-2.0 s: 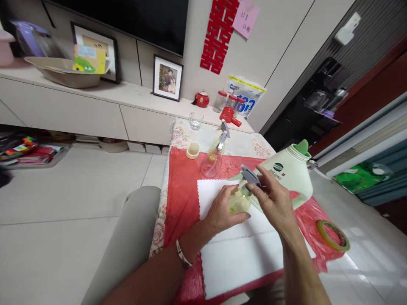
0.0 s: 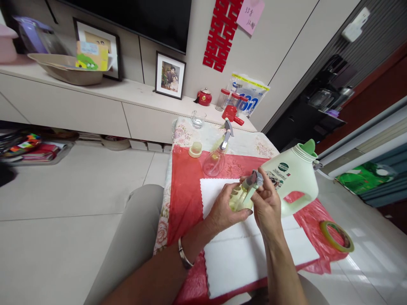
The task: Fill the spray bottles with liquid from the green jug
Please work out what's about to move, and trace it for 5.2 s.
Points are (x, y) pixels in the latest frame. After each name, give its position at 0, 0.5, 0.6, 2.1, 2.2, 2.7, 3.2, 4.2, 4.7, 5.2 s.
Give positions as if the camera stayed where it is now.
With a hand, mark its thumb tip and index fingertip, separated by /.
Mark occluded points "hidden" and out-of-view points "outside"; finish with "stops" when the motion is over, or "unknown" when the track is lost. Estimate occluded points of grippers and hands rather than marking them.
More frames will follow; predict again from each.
yellow translucent spray bottle: (240, 197) (237, 197) (234, 193) stops
grey and green spray trigger head: (252, 181) (359, 179) (324, 183) (239, 215) stops
pale green detergent jug: (291, 179) (291, 179) (291, 179) (291, 179) (287, 182) (291, 182) (288, 191) (282, 214) stops
left hand: (249, 213)/(243, 186) (246, 209)/(236, 183) (243, 203)/(232, 180) (236, 201)/(230, 178) stops
right hand: (251, 187)/(261, 167) (321, 176)/(331, 162) (301, 186)/(300, 172) (295, 192)/(295, 191) (296, 188)/(294, 188) (306, 186)/(311, 188) unknown

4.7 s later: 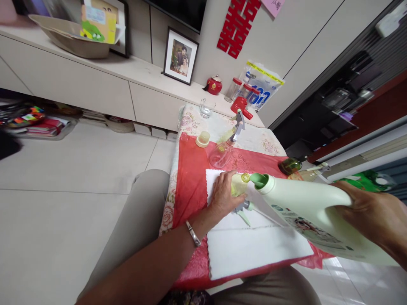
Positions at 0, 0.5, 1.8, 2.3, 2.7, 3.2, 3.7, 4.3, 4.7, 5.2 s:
pale green detergent jug: (316, 213) (319, 213) (323, 213) stops
right hand: (336, 208)/(329, 197) (338, 205)/(328, 189) (342, 201)/(330, 188) (342, 200)/(329, 187) stops

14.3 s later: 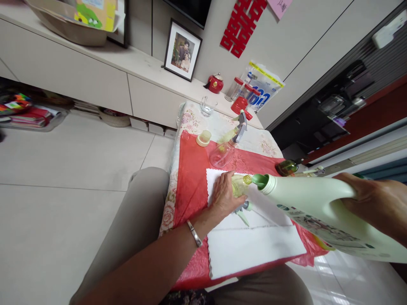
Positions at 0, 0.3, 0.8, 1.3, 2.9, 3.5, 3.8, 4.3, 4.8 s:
grey and green spray trigger head: (243, 208) (243, 208) (243, 208) (243, 208) (243, 208) (243, 208) (243, 208) (243, 208) (254, 212)
pale green detergent jug: (324, 213) (324, 213) (324, 213) (325, 212) (312, 182) (282, 176) (283, 176) (296, 179) (296, 179)
left hand: (244, 196)/(236, 173) (244, 196)/(236, 173) (244, 196)/(236, 172) (244, 196)/(236, 172) (224, 173)/(230, 171) (232, 174)/(233, 172) (234, 177)/(234, 173) (244, 189)/(237, 173) (242, 195)/(235, 172)
right hand: (343, 201)/(329, 186) (343, 202)/(327, 186) (341, 202)/(328, 188) (343, 202)/(328, 188) (327, 190)/(330, 192) (289, 188)/(291, 190) (287, 190)/(287, 187) (266, 213)/(258, 203) (259, 216)/(257, 214)

